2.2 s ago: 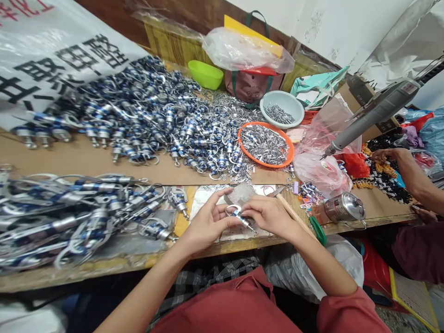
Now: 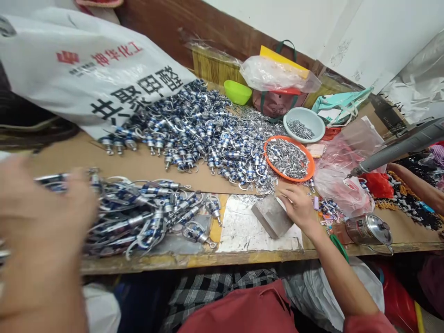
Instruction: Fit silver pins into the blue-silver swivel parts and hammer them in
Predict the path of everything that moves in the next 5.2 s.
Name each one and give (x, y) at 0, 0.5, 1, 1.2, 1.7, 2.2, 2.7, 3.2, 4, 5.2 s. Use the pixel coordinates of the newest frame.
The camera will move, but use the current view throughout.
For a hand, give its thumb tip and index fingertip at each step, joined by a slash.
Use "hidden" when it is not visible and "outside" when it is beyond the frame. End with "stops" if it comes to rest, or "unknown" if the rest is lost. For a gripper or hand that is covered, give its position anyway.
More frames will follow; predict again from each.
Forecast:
blue-silver swivel part: hidden (228, 173) (264, 211) (267, 218) (266, 220) (273, 223) (269, 231) stops
right hand: (279, 195)/(275, 191) (273, 180)/(269, 181) (273, 184)/(268, 183) (278, 184)/(273, 184) (276, 214)/(270, 217) (278, 234)/(274, 230) (281, 235)/(270, 231) (285, 194)/(278, 194) (290, 203)/(281, 198) (277, 221)/(279, 223)

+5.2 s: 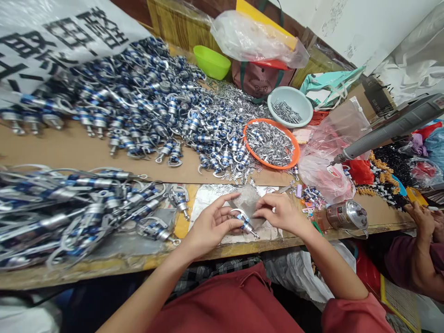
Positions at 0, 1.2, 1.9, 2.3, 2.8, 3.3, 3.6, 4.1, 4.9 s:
wooden-handled hammer: hidden (286, 221) (294, 213) (296, 217) (303, 225) stops
left hand: (246, 219)/(240, 195) (245, 221)/(238, 194) (242, 222)/(240, 217) (242, 221)/(242, 224) (243, 221)/(244, 203) (245, 222)/(247, 223) (247, 222)/(250, 226) (248, 227)/(240, 201) (245, 224)/(239, 191)
right hand: (255, 213)/(257, 214) (289, 231)/(279, 213) (291, 209)/(288, 201) (259, 173)/(256, 175) (246, 217)/(242, 221) (256, 232)/(248, 224) (263, 233)/(248, 230) (261, 211)/(255, 211) (261, 209)/(257, 212)

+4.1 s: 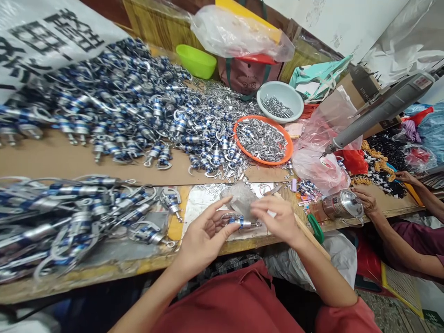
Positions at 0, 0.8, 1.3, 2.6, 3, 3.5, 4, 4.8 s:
wooden-handled hammer: (299, 222) (299, 222) (299, 222) (291, 206) (297, 217) stops
blue-silver swivel part: (241, 223) (240, 223) (240, 223) (239, 223) (242, 223) (243, 220) (248, 212) (247, 210)
left hand: (240, 223)/(233, 198) (237, 220)/(231, 189) (236, 220)/(232, 190) (239, 220)/(238, 204) (240, 220)/(239, 210) (242, 218)/(240, 214) (243, 212)/(245, 215) (239, 211)/(243, 211)
right hand: (253, 207)/(247, 208) (254, 204)/(250, 208) (255, 206)/(247, 202) (290, 209)/(289, 195) (256, 225)/(250, 200) (255, 182)/(250, 179) (255, 178)/(250, 173) (248, 216)/(248, 209)

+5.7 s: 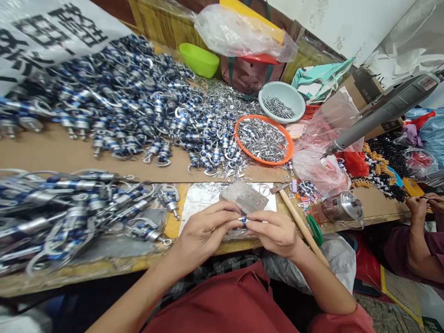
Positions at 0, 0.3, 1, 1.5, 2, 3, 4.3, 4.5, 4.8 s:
wooden-handled hammer: (298, 218) (298, 218) (298, 218) (298, 218) (294, 217) (288, 215) (291, 200) (288, 201) hidden
left hand: (236, 221)/(244, 225) (236, 221)/(244, 226) (245, 218)/(234, 197) (244, 217)/(231, 191) stops
right hand: (254, 228)/(245, 228) (251, 232)/(243, 231) (256, 179)/(249, 181) (259, 180)/(254, 182) (247, 207)/(246, 211) (286, 222)/(272, 207) (292, 204)/(291, 196) (286, 197)/(285, 189) (264, 174)/(258, 172)

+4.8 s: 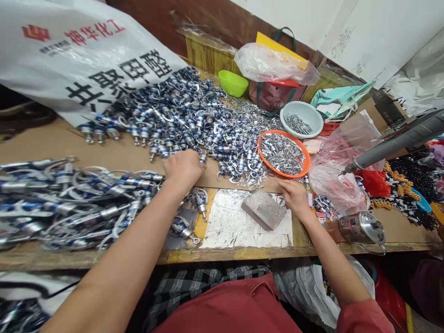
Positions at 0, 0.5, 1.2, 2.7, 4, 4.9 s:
wooden-handled hammer: hidden hidden hidden (316, 232) (316, 232) (306, 221)
blue-silver swivel part: (200, 157) (247, 197) (262, 214) (264, 236) (263, 224) (263, 225)
left hand: (207, 164)/(200, 167) (236, 196)/(244, 187) (259, 215)/(265, 209) (265, 228)/(265, 233) (265, 225)/(248, 210) (265, 225)/(247, 211)
right hand: (282, 186)/(276, 184) (277, 180)/(271, 179) (270, 212)/(261, 215) (274, 242)/(268, 240) (274, 216)/(265, 218) (304, 224)/(304, 214)

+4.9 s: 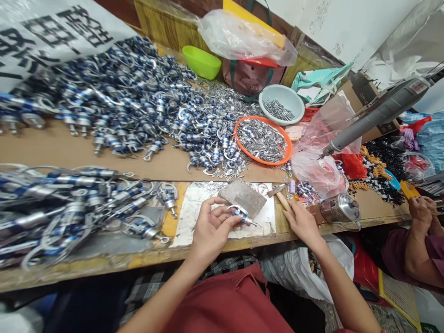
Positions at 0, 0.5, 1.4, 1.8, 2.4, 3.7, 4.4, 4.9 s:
wooden-handled hammer: (289, 208) (283, 223) (298, 230) (298, 230) (298, 230) (298, 230) (298, 230) (289, 210)
blue-silver swivel part: (242, 216) (244, 217) (243, 217) (243, 218) (247, 225) (243, 216) (238, 216) (242, 216)
left hand: (243, 215)/(224, 203) (243, 215)/(224, 203) (238, 216)/(239, 218) (245, 223)/(247, 211) (244, 226)/(246, 227) (241, 214)/(230, 191) stops
right hand: (288, 210)/(288, 201) (283, 227)/(264, 210) (284, 187)/(279, 189) (253, 216)/(245, 219) (261, 235)/(249, 233) (268, 192)/(263, 193) (243, 206)/(233, 204) (286, 216)/(283, 204)

